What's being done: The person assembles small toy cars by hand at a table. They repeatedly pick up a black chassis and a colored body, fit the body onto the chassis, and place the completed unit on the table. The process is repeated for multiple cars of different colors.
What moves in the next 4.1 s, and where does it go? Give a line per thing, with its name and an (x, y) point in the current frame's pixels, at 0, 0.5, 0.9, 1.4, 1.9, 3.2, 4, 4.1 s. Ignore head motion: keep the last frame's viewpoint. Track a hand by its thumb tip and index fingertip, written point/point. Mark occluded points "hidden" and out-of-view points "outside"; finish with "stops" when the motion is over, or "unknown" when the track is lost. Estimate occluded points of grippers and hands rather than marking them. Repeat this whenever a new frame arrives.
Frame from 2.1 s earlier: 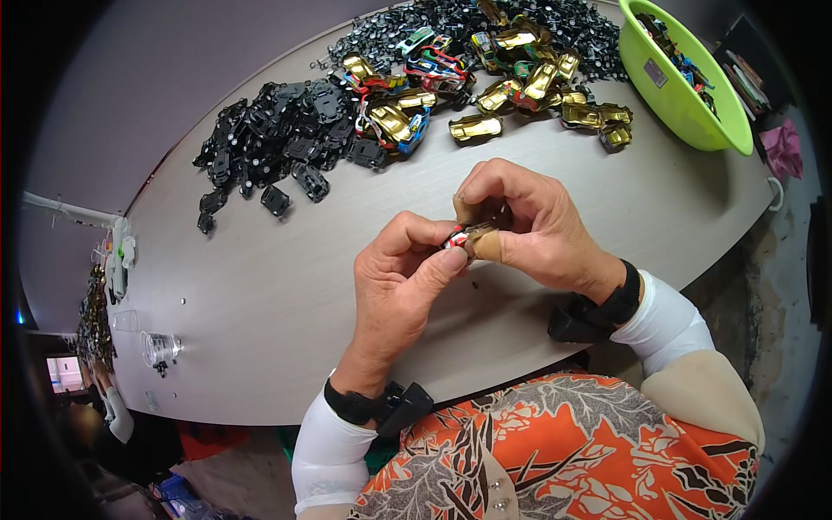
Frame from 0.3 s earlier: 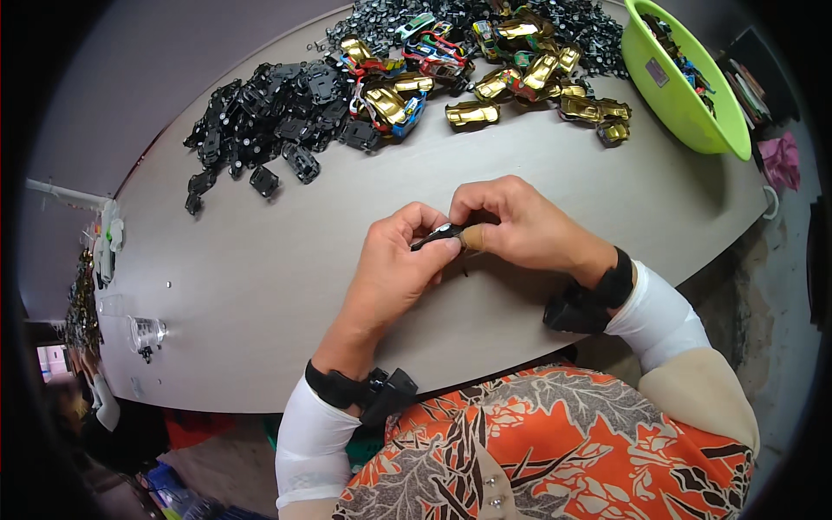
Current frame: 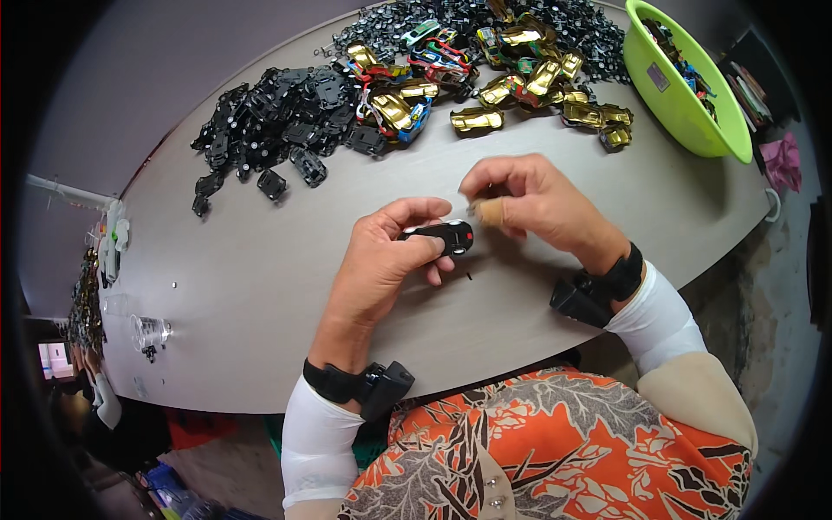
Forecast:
red and white toy car with black chassis: (442, 238) (445, 242) (451, 249) (405, 325) (332, 422) hidden hidden hidden
yellow car body with gold interior: (477, 120) (477, 120) (477, 120) (477, 120) (463, 129) (425, 236) stops
black car chassis: (308, 166) (308, 166) (308, 166) (308, 166) (308, 166) (364, 220) (389, 243) (391, 243)
small metal tool: (472, 208) (479, 215) (476, 241) (437, 281) hidden hidden (468, 197) (465, 205)
left hand: (441, 237)/(443, 212) (453, 236)/(458, 219) (465, 255)/(470, 240) (413, 331)/(418, 314) (341, 438)/(328, 434) (379, 228)/(371, 198) (412, 238)/(405, 208) (411, 238)/(406, 208)
right hand: (476, 214)/(465, 206) (489, 220)/(480, 214) (484, 242)/(474, 235) (452, 287)/(436, 280) (470, 138)/(447, 112) (449, 237)/(428, 213) (451, 228)/(450, 202) (452, 235)/(447, 209)

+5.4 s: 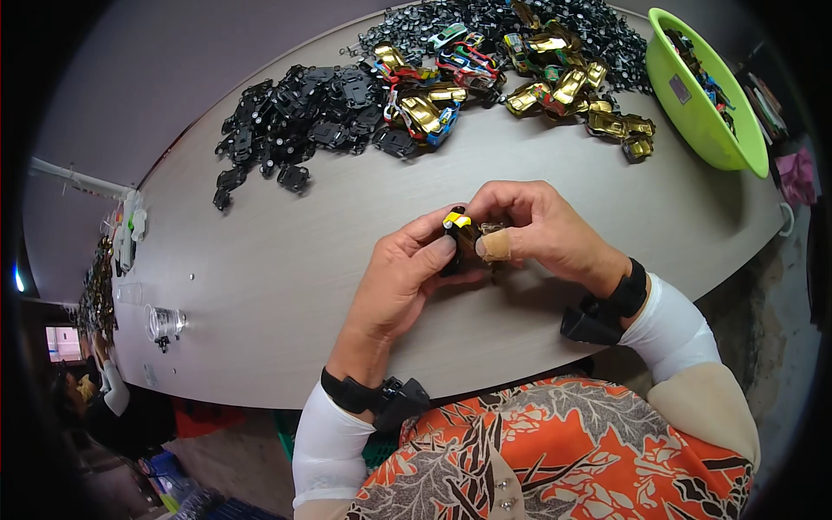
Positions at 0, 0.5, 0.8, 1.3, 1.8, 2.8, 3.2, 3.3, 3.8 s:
yellow car body with gold interior: (465, 234) (482, 212) (481, 217) (469, 235) (469, 240) (464, 247) stops
black car chassis: (451, 247) (437, 223) (438, 228) (455, 236) (463, 250) (449, 256) (451, 265) (454, 267) (452, 253)
small metal tool: hidden hidden hidden hidden hidden (491, 225) (482, 260) (483, 261) (481, 236)
left hand: (453, 236)/(465, 210) (432, 230)/(428, 185) (436, 234)/(427, 191) (459, 254)/(449, 206) (460, 245)/(468, 213) (466, 273)/(464, 241) (478, 282)/(470, 255) (479, 283)/(471, 257) (460, 266)/(464, 249)
right hand: (483, 244)/(468, 226) (487, 225)/(479, 177) (485, 237)/(471, 181) (477, 249)/(458, 216) (476, 248)/(461, 221) (494, 237)/(494, 240) (492, 267)/(490, 260) (491, 267)/(488, 261) (487, 237)/(482, 228)

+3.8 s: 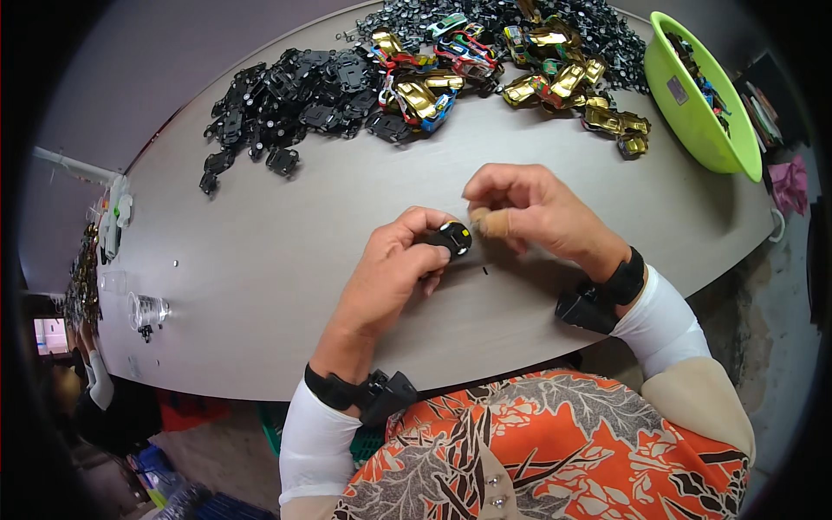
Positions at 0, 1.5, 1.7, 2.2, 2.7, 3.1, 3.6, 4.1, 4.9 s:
yellow car body with gold interior: (459, 235) (438, 277) (365, 383) hidden hidden hidden hidden hidden hidden
black car chassis: (445, 240) (431, 282) (356, 390) hidden hidden hidden hidden hidden hidden
black car chassis: (282, 161) (282, 161) (282, 161) (282, 161) (291, 163) (390, 168) (413, 200) (401, 212) (434, 211)
yellow car body with gold interior: hidden hidden hidden hidden (466, 140) (470, 136) (462, 157) (448, 179) (471, 173)
red and white car body with gold interior: hidden hidden hidden hidden (515, 165) (504, 185) (481, 227) stops
small metal tool: (474, 225) hidden (504, 145) hidden hidden hidden hidden hidden hidden
left hand: (452, 254)/(456, 238) (440, 291)/(443, 280) (369, 394)/(372, 374) (341, 429)/(337, 407) (299, 176)/(296, 153) (395, 172)/(386, 180) (420, 182)/(422, 161) (431, 183)/(428, 174) (459, 208)/(450, 184)
right hand: (481, 225)/(475, 216) (470, 270)/(465, 267) (504, 154)/(493, 144) (460, 126)/(442, 97) (531, 157)/(520, 135) (486, 157)/(464, 141) (492, 173)/(491, 143) (504, 162)/(505, 138) (478, 178)/(486, 166)

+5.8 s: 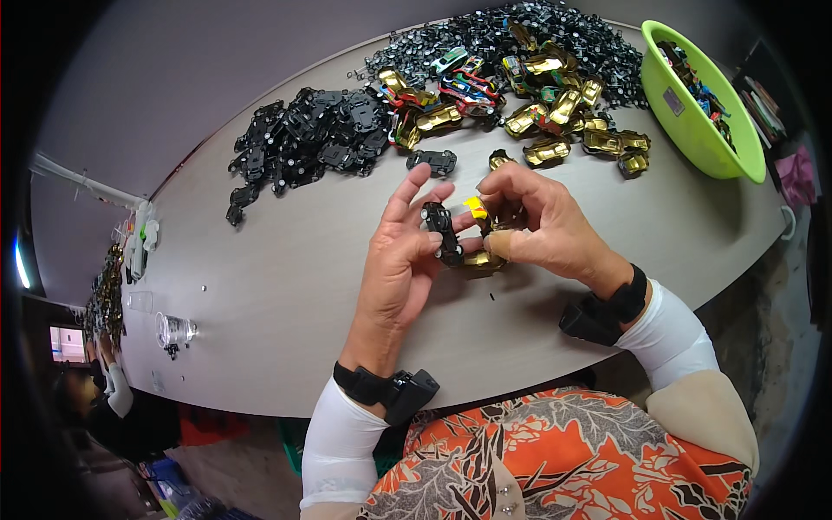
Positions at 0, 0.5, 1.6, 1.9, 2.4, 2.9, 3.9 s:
black car chassis: (442, 234) (463, 226) (453, 228) (460, 234) (469, 246) (473, 245) (469, 261)
yellow car body with gold interior: (480, 221) (478, 223) (486, 218) (482, 221) (474, 234) (478, 231) (474, 255)
left hand: (441, 237)/(434, 173) (462, 238)/(462, 197) (449, 230)/(447, 194) (459, 238)/(455, 201) (473, 251)/(468, 206) (468, 249)/(472, 208) (480, 270)/(482, 265)
right hand: (490, 241)/(483, 202) (491, 249)/(475, 207) (491, 236)/(484, 188) (491, 243)/(477, 201) (487, 255)/(472, 223) (482, 248)/(480, 220) (495, 256)/(495, 249)

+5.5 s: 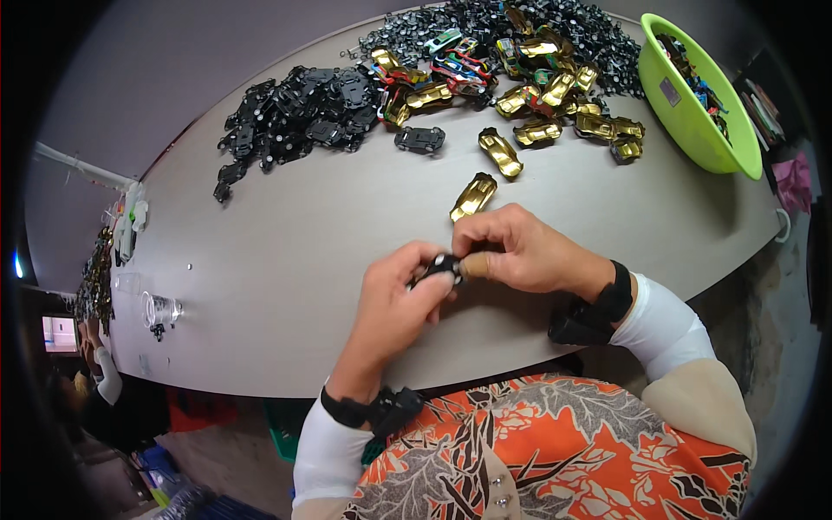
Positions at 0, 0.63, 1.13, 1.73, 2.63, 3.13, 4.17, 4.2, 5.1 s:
red and white car body with gold interior: (473, 198) (463, 198) (458, 208) (478, 213) (474, 205) (466, 217) (484, 201) (485, 200) (464, 209)
black car chassis: (420, 139) (420, 139) (420, 139) (420, 139) (446, 210) (427, 193) (439, 210) (438, 209) (448, 213)
left hand: (444, 280)/(450, 268) (344, 437)/(335, 418) (444, 197)/(449, 181) (464, 195)/(480, 181) (442, 213)/(445, 170) (431, 208)/(403, 182) (445, 221)/(448, 178) (443, 220)/(448, 176) (454, 230)/(454, 181)
right hand: (468, 276)/(464, 266) (488, 204)/(462, 175) (491, 203)/(478, 170) (489, 210)/(480, 189) (480, 219)/(472, 191) (475, 225)/(462, 203) (488, 217)/(480, 180) (489, 213)/(481, 174) (479, 228)/(464, 186)

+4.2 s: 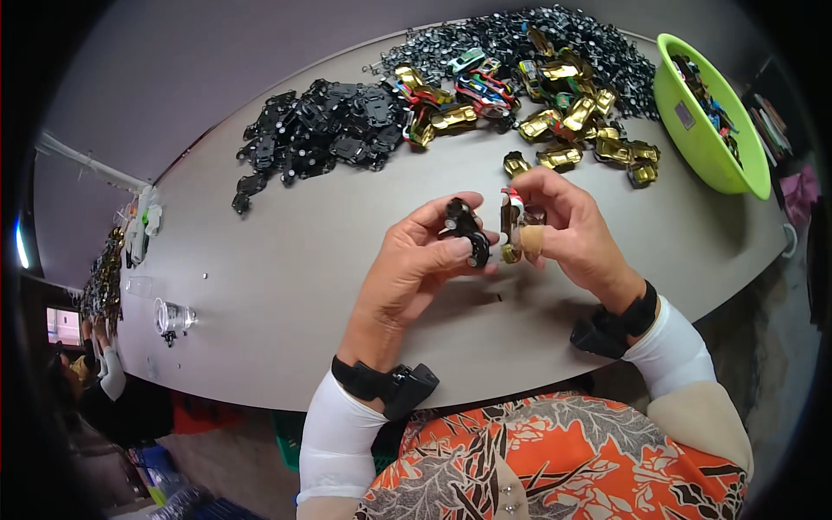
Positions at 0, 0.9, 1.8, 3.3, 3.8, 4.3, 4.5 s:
red and white car body with gold interior: (511, 225) (491, 233) (496, 242) (501, 253) (471, 253) (479, 264) (479, 264)
black car chassis: (467, 233) (476, 238) (486, 248) (504, 246) (466, 259) (475, 271) (475, 270)
small metal tool: hidden hidden hidden hidden (510, 249) (496, 268) (493, 270)
left hand: (471, 244)/(475, 200) (482, 254)/(481, 205) (498, 265)/(502, 222) (486, 245)/(496, 231) (493, 283)/(485, 244) (498, 290)/(488, 267) (493, 283)/(485, 268)
right hand: (515, 238)/(507, 199) (505, 253)/(493, 211) (505, 246)/(505, 229) (511, 250)/(521, 231) (515, 260)/(513, 254) (501, 268)/(494, 262) (495, 268)/(493, 263)

